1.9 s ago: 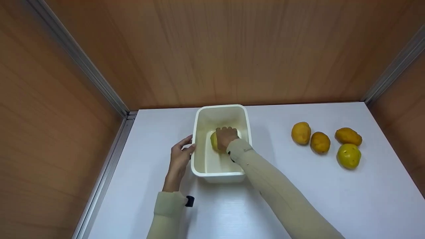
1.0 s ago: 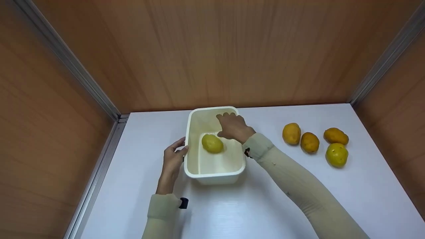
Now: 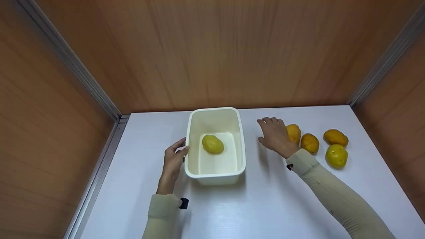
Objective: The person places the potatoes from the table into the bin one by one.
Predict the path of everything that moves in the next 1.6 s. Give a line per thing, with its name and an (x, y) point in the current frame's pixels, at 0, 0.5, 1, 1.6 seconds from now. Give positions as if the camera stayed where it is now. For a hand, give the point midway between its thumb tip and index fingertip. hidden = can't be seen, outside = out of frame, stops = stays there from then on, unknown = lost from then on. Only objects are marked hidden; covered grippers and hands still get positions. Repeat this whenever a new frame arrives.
right hand: (255, 130) (272, 135) (284, 135) (289, 135)

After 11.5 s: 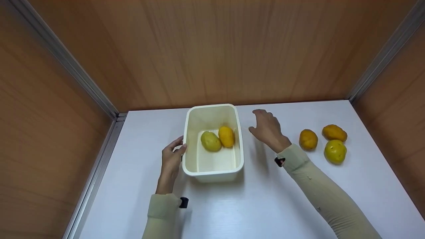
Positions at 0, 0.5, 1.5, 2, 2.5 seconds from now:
right hand: (248, 120) (264, 129) (290, 139) (299, 141) (304, 141)

